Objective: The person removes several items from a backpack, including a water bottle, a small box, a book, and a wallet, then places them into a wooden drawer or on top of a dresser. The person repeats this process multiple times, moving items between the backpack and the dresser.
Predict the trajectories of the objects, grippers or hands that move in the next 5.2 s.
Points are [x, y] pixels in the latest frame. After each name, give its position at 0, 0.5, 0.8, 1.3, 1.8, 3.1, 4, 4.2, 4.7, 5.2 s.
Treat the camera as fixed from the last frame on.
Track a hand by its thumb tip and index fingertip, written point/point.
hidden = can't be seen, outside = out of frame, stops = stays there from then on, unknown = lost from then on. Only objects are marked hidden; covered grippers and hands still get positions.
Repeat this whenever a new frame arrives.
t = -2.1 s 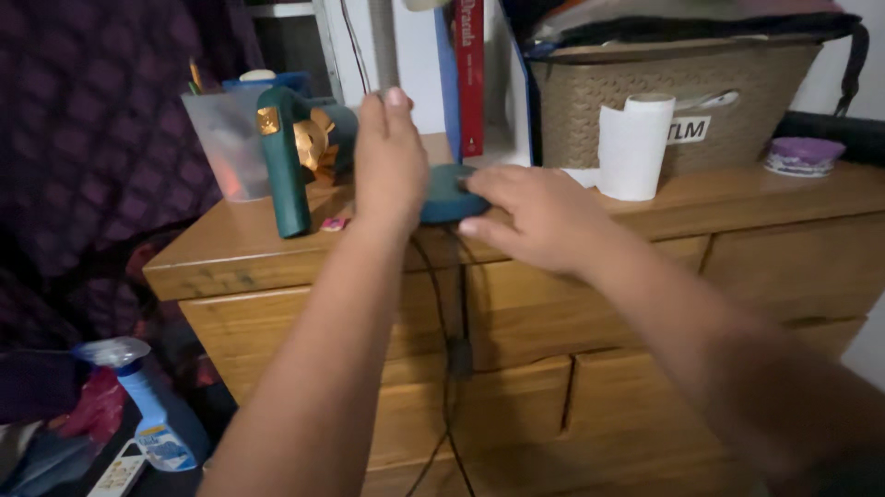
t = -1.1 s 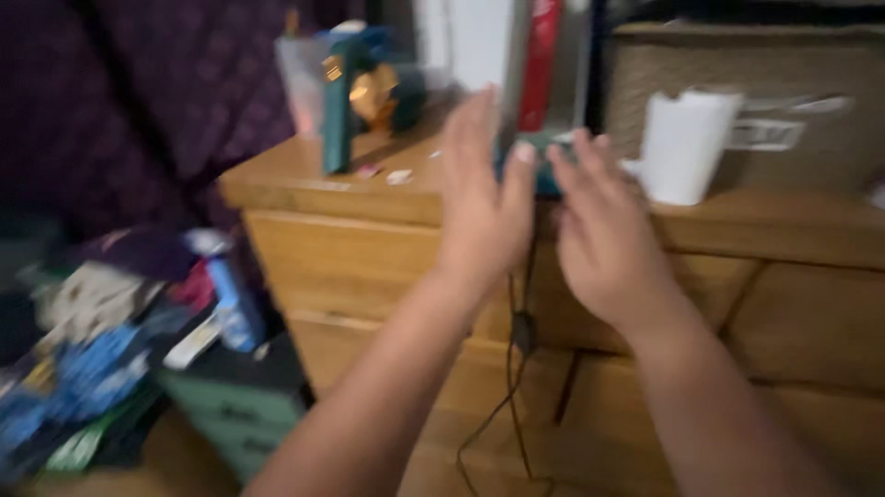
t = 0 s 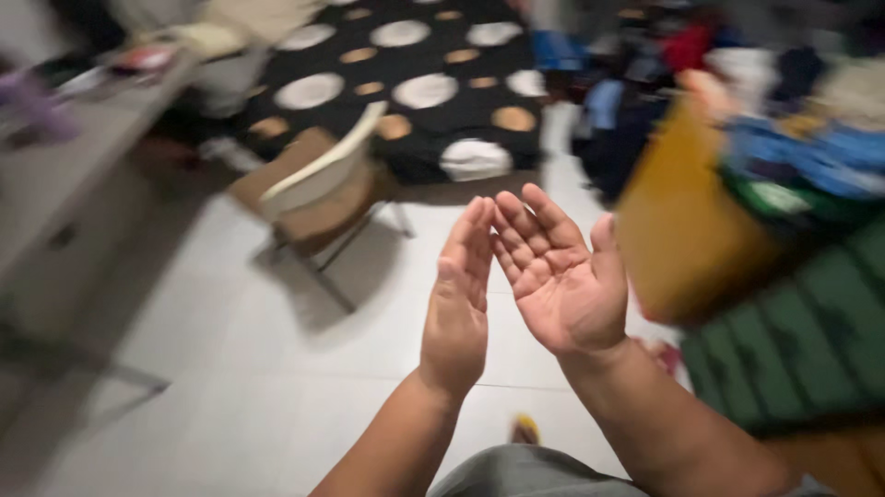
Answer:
left hand: [440, 261]/[478, 207] [6, 301]/[65, 245] outside outside outside outside outside outside outside outside
right hand: [611, 215]/[529, 192] [176, 215]/[110, 232] outside outside outside outside outside outside outside outside

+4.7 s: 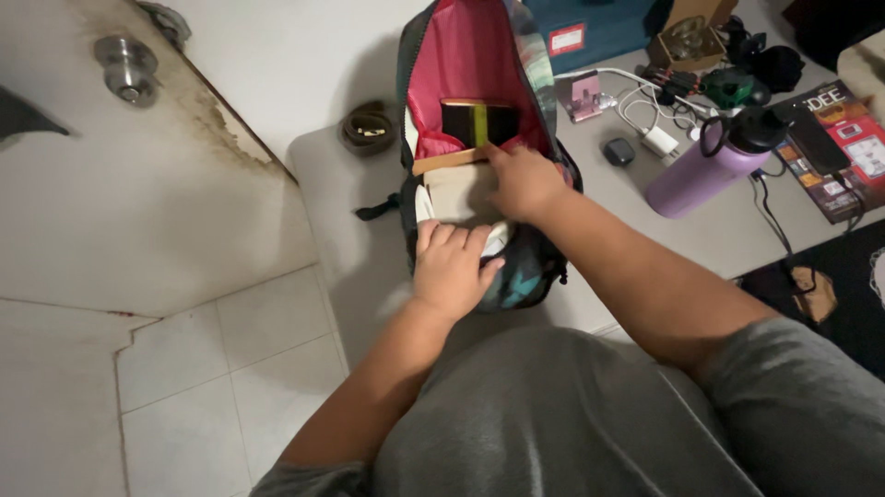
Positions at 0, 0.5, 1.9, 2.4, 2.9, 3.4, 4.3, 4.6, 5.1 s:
multicolored backpack with red lining: [484, 166] [529, 212] [529, 212] [529, 212] [529, 212] [529, 212] hidden hidden hidden
dark green paperback book: [449, 160] [479, 173] [539, 124] [670, 212] [875, 322] outside outside outside hidden
cream coverless book: [459, 193] [478, 223] [519, 184] [704, 334] outside outside outside outside hidden
left hand: [500, 263]/[488, 230] [445, 175]/[460, 160] [488, 231]/[454, 148] [573, 331]/[564, 255] [827, 452]/[783, 358] outside outside outside outside
right hand: [493, 197]/[491, 145] [509, 229]/[501, 223] [554, 185]/[559, 165] [783, 287]/[805, 233] outside/[852, 356] outside outside outside unknown

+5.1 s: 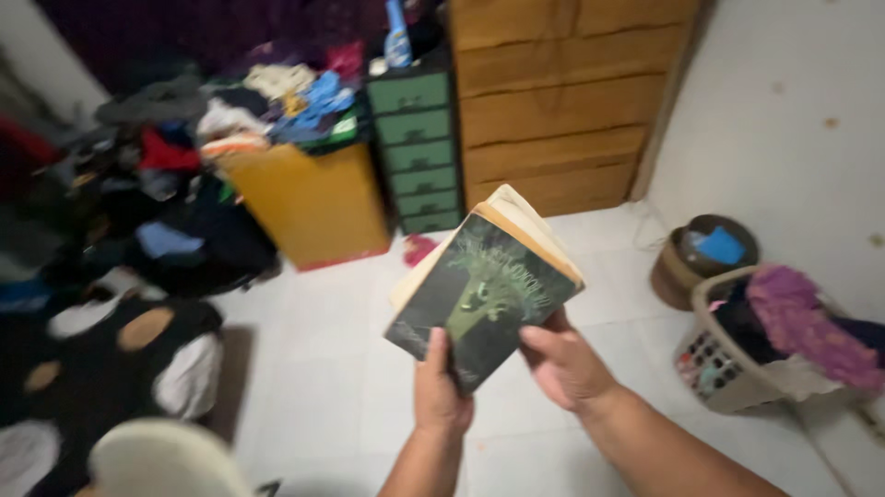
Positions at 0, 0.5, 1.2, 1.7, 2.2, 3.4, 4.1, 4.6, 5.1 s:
dark green paperback book: [484, 297] [595, 181] outside outside outside outside outside stops
cream coverless book: [526, 218] [603, 138] outside outside outside outside outside stops
left hand: [441, 328]/[448, 307] [565, 206]/[542, 169] [565, 25]/outside [605, 6]/outside outside outside outside stops
right hand: [530, 325]/[522, 274] [625, 207]/[624, 140] [607, 47]/[617, 15] outside outside outside outside outside outside

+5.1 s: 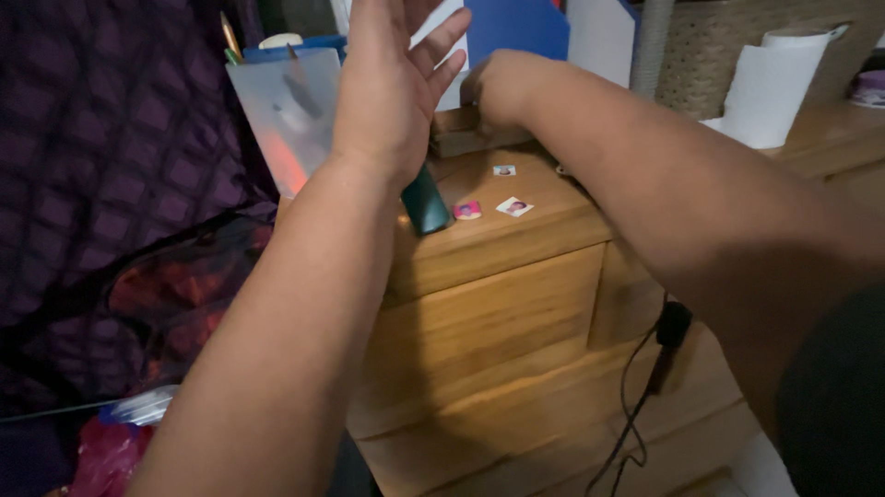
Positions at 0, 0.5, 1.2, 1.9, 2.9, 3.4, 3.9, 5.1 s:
dark green paperback book: [456, 117] [425, 124] [425, 124] [425, 124] hidden hidden hidden hidden
small white photo: [514, 207] [502, 200] [456, 176] [528, 246] hidden hidden hidden hidden
left hand: outside outside [442, 215]/[433, 217] outside unknown
right hand: [488, 136]/[470, 108] [508, 196]/[512, 196] [490, 165]/[446, 160] outside unknown

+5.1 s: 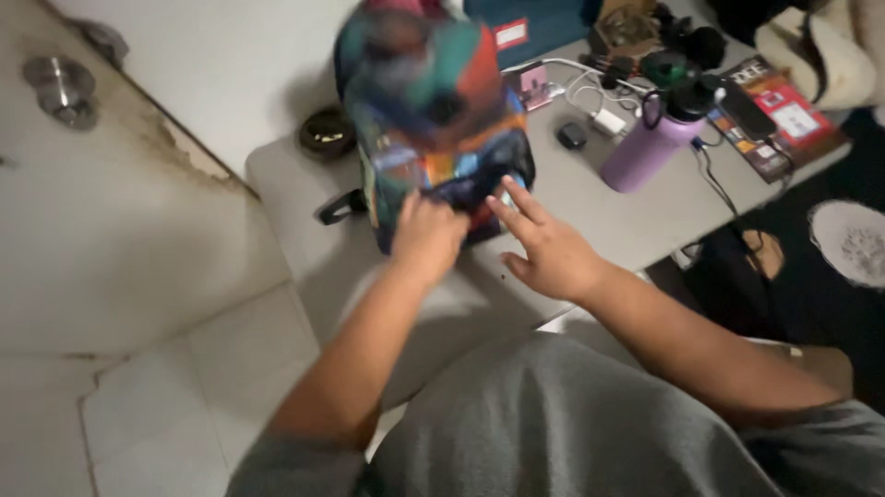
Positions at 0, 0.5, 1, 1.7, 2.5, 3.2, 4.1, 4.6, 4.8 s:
multicolored backpack with red lining: [436, 131] [438, 156] [438, 157] [438, 164] [453, 185] [458, 184] [461, 166] [454, 171] [450, 180]
slim black notebook: hidden hidden [418, 103] [418, 103] [418, 103] [418, 103] [433, 101] [478, 62] [543, 42]
left hand: [458, 233]/[465, 228] [398, 191]/[389, 172] [463, 218]/[465, 217] [451, 222]/[448, 208] [436, 283]/[438, 280] [416, 176]/[416, 152] [445, 219]/[443, 196] [452, 211]/[446, 187] [454, 205]/[448, 185]
right hand: [510, 263]/[492, 207] [515, 251]/[493, 254] [564, 239]/[546, 239] [509, 273]/[496, 253] [524, 261]/[522, 260] [535, 249]/[527, 252] [452, 119]/[442, 106] [535, 94]/[538, 68] [604, 72]/[604, 36]

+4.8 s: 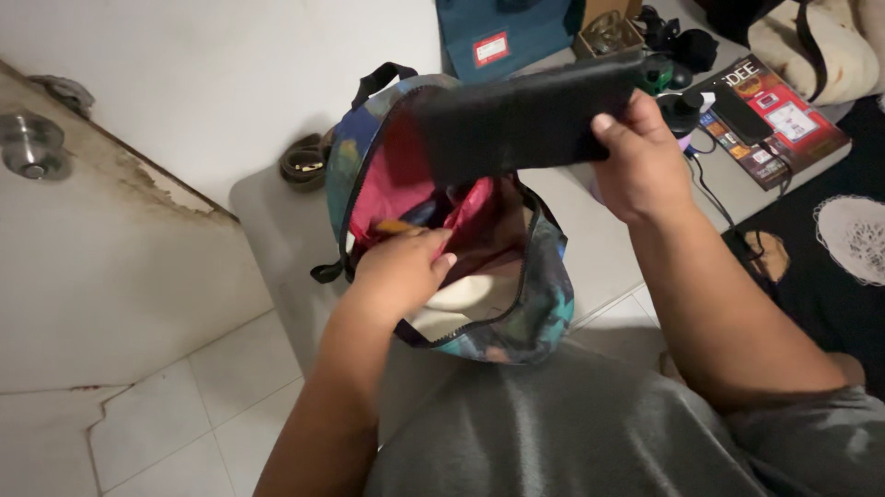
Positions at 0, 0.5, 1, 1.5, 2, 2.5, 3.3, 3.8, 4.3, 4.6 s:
multicolored backpack with red lining: [445, 228] [453, 213] [448, 214] [470, 205] [452, 203] [449, 205] [437, 206] [392, 212] [374, 214] [374, 214]
slim black notebook: [528, 121] [588, 156] [592, 238] [586, 207] stops
translucent plastic case: [422, 213] hidden hidden hidden [471, 182] [465, 165] [554, 143] [511, 168] [510, 219] [502, 204]
left hand: [449, 256]/[444, 233] [458, 233]/[459, 215] [467, 226]/[465, 197] [427, 227]/[419, 175] [451, 182]/[460, 159] [467, 184]/[455, 157] [374, 228]/[354, 218] [321, 237]/[322, 240] [280, 242]/[209, 220] [306, 256]/[310, 240]
right hand: [600, 122]/[599, 86] [621, 208]/[602, 202] [612, 270]/[605, 260] [621, 200]/[649, 174] [500, 239]/[478, 206] [503, 201]/[493, 192] [553, 173]/[554, 154] [521, 185]/[504, 185] [522, 224]/[518, 224] [517, 225]/[526, 218]

